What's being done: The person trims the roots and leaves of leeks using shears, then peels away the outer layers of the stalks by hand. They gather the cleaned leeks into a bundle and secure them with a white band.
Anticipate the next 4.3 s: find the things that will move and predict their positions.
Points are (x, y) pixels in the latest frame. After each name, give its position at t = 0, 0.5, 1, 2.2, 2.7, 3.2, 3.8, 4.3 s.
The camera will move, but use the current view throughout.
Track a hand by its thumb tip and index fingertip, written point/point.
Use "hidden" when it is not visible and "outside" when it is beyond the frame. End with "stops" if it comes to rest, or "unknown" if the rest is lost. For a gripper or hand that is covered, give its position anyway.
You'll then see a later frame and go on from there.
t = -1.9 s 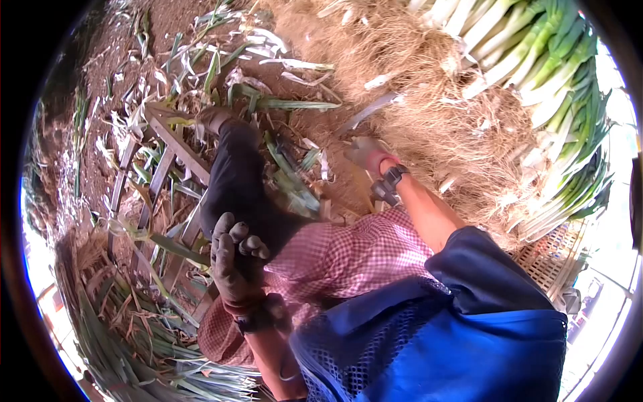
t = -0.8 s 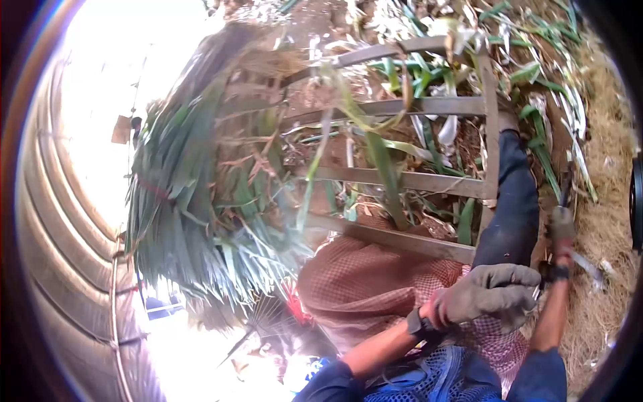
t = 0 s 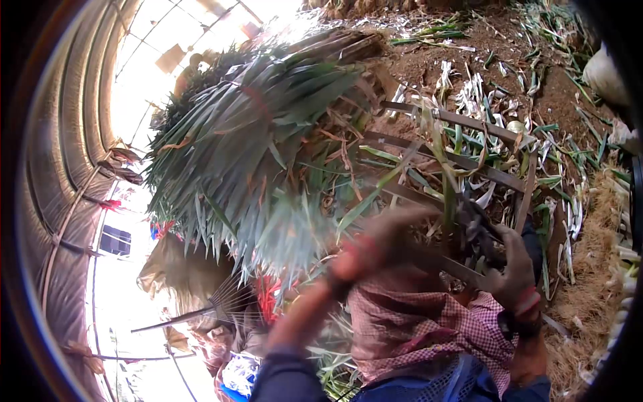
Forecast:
black air gun with metal nozzle and hose: (474, 226) (521, 249) (533, 269) (463, 324) (463, 324) (463, 324) hidden hidden
long steel knife: (555, 326) (555, 326) (555, 326) (555, 326) (555, 298) (490, 267) (445, 307) (454, 296)
bundle of unpeeled leeks: (263, 119) (274, 112) (335, 176) (445, 192) (434, 198) (427, 219) stops
left hand: (428, 244)/(433, 210) (254, 157)/(239, 148) (346, 254)/(335, 233) (425, 249)/(426, 229) (426, 252)/(430, 234) (450, 278)/(446, 266) (435, 281)/(437, 288) (445, 273)/(453, 280)
right hand: (489, 258)/(501, 221) (515, 273)/(530, 243) (527, 287)/(542, 259) (546, 310)/(548, 309) (561, 308)/(560, 311) (504, 303)/(485, 308) (453, 332)/(433, 342) (458, 331)/(465, 327)

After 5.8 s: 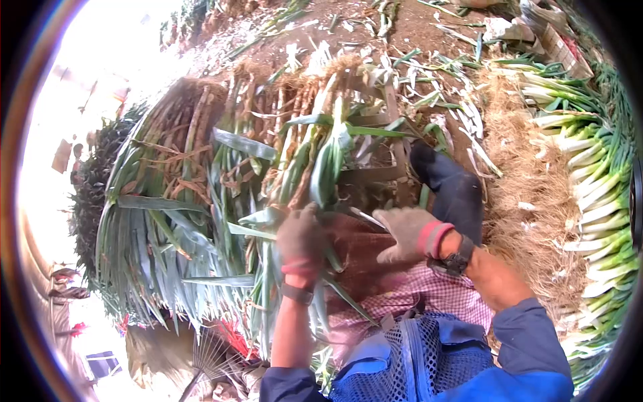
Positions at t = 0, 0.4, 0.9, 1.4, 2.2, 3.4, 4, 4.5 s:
black air gun with metal nozzle and hose: (387, 226) (426, 195) (359, 202) (383, 201) (402, 176) (396, 177) (401, 164) (394, 229)
bundle of unpeeled leeks: (304, 186) (287, 182) stops
thin leek: (335, 146) (344, 141) (343, 145) (367, 172) stops
long thick leek: hidden hidden hidden hidden (324, 143) (355, 180) (354, 185) (346, 197)
left hand: (315, 220)/(314, 203) (346, 243)/(339, 223) (395, 236)/(399, 222) (407, 237)/(405, 216) (363, 153)/(340, 145) (367, 200)/(351, 181) (353, 199)/(341, 184) (344, 203)/(326, 187)
right hand: (382, 253)/(382, 215) (411, 206)/(404, 193) (358, 225)/(352, 188) (406, 239)/(409, 183) (412, 203)/(411, 162) (405, 204)/(406, 168) (406, 181)/(408, 153) (410, 261)/(405, 214)

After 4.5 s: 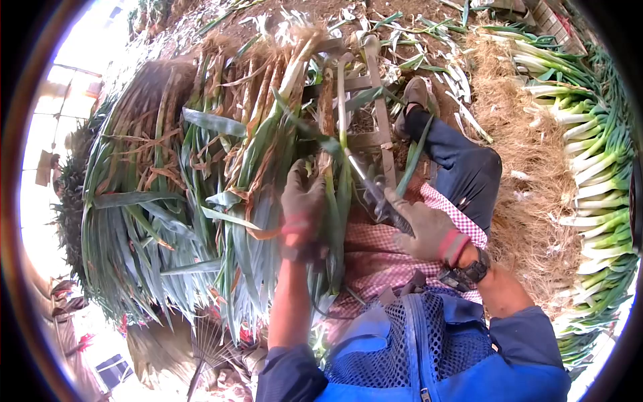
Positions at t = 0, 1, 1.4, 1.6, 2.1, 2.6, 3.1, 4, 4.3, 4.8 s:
black air gun with metal nozzle and hose: (380, 201) (348, 116) (360, 136) (358, 144) (374, 164) (362, 172) (363, 178) (358, 139) (369, 207) (358, 139)
long thick leek: (325, 169) (326, 152) (339, 164) (337, 186) (348, 219) (351, 232) stops
thick white-stalked leek: hidden hidden hidden hidden hidden (271, 123) (311, 154) (326, 138) (320, 150) (325, 150)
left hand: (323, 175)/(303, 159) (336, 178)/(321, 168) (347, 191)/(338, 179) (346, 206)/(333, 194) (358, 245)/(337, 235) (263, 147)/(248, 136) (329, 189)/(315, 184) (334, 171)/(318, 163) (329, 170)/(311, 171) (337, 171)/(316, 172)
right hand: (399, 237)/(392, 185) (358, 143)/(355, 111) (370, 160)/(370, 120) (367, 168)/(367, 127) (383, 194)/(385, 148) (377, 205)/(372, 157) (383, 213)/(374, 163) (362, 161)/(364, 120) (385, 240)/(378, 188) (368, 164)/(366, 124)

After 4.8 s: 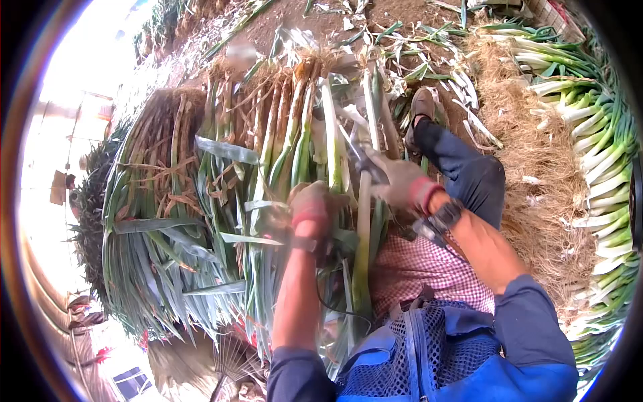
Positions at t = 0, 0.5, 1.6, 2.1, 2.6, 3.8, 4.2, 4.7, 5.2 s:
black air gun with metal nozzle and hose: (366, 163) (370, 153) (393, 206) (399, 208) (394, 204) (335, 110) (357, 174) (373, 198) (371, 242)
thick white-stalked leek: (335, 176) (349, 199) (356, 197) (352, 216) (352, 216) hidden hidden hidden hidden
slender leek: hidden hidden hidden hidden (305, 141) (313, 128) (301, 139) (323, 193) (321, 193)
loose green leaf with dry strip: hidden hidden (335, 192) (342, 132) hidden hidden hidden hidden hidden
left hand: (348, 195)/(328, 196) (354, 222)/(341, 223) (358, 194)/(354, 181) (288, 49)/(289, 50) (352, 185)/(351, 187) (310, 149)/(305, 148) (305, 158)/(296, 160) (329, 210)/(329, 213) (319, 202)/(323, 202)
right hand: (377, 187)/(373, 147) (373, 176)/(376, 140) (404, 233)/(398, 187) (409, 237)/(403, 193) (406, 227)/(402, 184) (336, 130)/(344, 102) (364, 205)/(363, 159) (379, 231)/(377, 184) (385, 271)/(374, 222)

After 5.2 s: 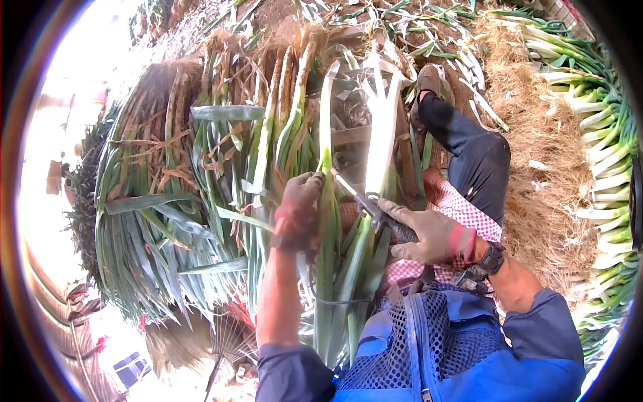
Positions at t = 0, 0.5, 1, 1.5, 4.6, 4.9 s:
black air gun with metal nozzle and hose: (380, 215) (359, 151) (398, 199) (365, 186) (368, 177) (335, 153)
slender leek: (325, 163) (343, 173) (330, 139) stops
left hand: (323, 172)/(327, 173) (347, 195)/(344, 196) (269, 300)/(269, 299) (275, 202)/(266, 186) (183, 159)/(167, 160) (296, 142)/(286, 138)
right hand: (395, 247)/(383, 194) (371, 177)/(368, 129) (408, 232)/(401, 180) (377, 221)/(371, 166) (385, 215)/(376, 158) (343, 179)/(341, 133)

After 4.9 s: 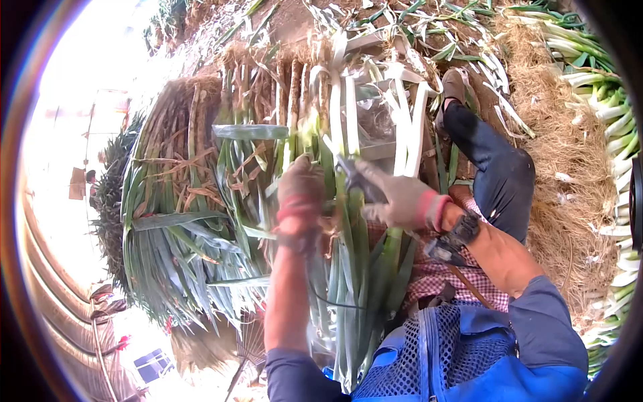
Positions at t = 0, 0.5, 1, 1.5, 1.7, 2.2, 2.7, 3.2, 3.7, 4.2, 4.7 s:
black air gun with metal nozzle and hose: (359, 180) (382, 180) (379, 184) (380, 166) (368, 171) (345, 133) (339, 91) (389, 176) (407, 185) (336, 175) (324, 175)
slender leek: (354, 156) (354, 156) (354, 156) (354, 156) (366, 147) (386, 188) stops
long pale green leek: (339, 171) (339, 171) (339, 171) (333, 149) (349, 148) (366, 176) stops
medium leek: hidden hidden hidden (319, 127) (319, 127) (319, 141) (329, 136) (342, 159) (351, 167) (340, 156) (340, 156)
medium leek: hidden hidden hidden hidden (293, 150) (293, 150) (293, 150) (293, 150) (293, 150) (296, 162) (305, 162)
broad green leek leaf: hidden (315, 131) (292, 105) hidden hidden hidden hidden hidden hidden hidden hidden
left hand: (319, 165)/(309, 161) (310, 150)/(311, 155) (258, 40)/(264, 43) (334, 137)/(327, 142) (363, 176)/(361, 169) (340, 164)/(334, 158) (333, 149)/(325, 146) (349, 178)/(343, 173) (361, 186)/(355, 180) (298, 181)/(291, 176) (306, 177)/(295, 170)
right hand: (367, 207)/(364, 157) (387, 209)/(385, 156) (388, 214)/(384, 163) (384, 194)/(385, 145) (376, 194)/(376, 148) (355, 157)/(354, 119) (347, 105)/(345, 79) (402, 214)/(394, 161) (411, 221)/(406, 162) (348, 209)/(341, 156) (331, 202)/(326, 156)

